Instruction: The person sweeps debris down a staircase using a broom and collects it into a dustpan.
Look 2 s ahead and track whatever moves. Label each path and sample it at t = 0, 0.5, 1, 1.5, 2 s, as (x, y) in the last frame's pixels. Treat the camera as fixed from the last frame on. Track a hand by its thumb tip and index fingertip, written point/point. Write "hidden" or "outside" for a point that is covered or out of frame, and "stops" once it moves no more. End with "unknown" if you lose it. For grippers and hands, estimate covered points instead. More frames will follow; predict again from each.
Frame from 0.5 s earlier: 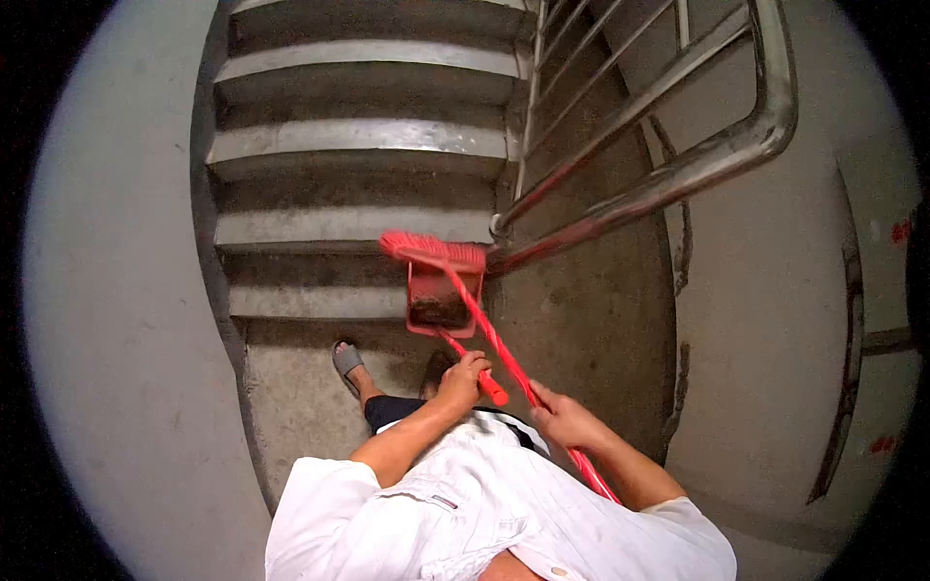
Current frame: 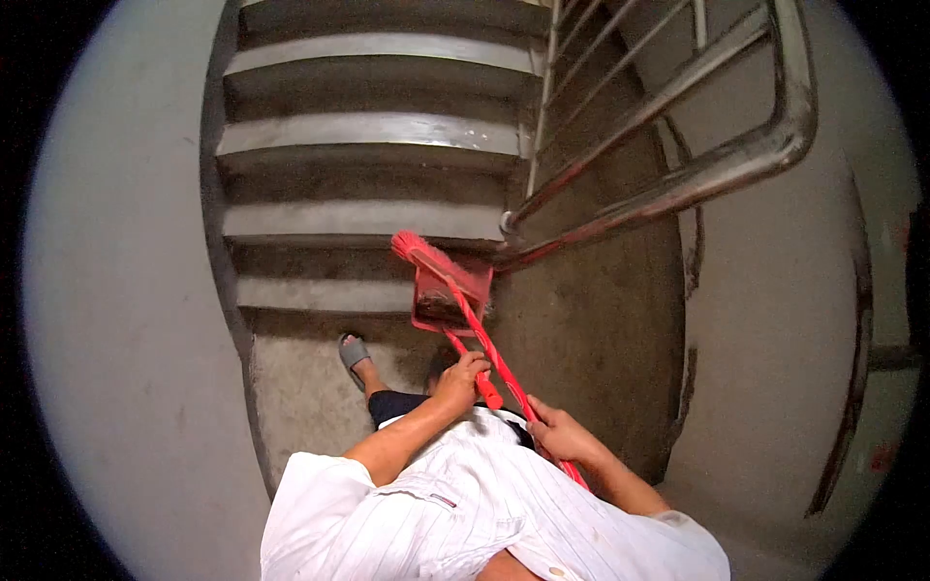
red broom: (477, 327) (490, 320) (357, 294) (300, 277) (289, 270)
red dustpan: (448, 302) (452, 328) (369, 376) (289, 413) (283, 413)
left hand: (488, 375)/(489, 367) (472, 410)/(480, 399) (398, 454)/(400, 442) (335, 481)/(328, 475) (319, 475)/(313, 470)
right hand: (528, 433)/(529, 407) (553, 423)/(552, 388) (497, 343)/(469, 314) (358, 274)/(342, 262) (348, 267)/(334, 256)

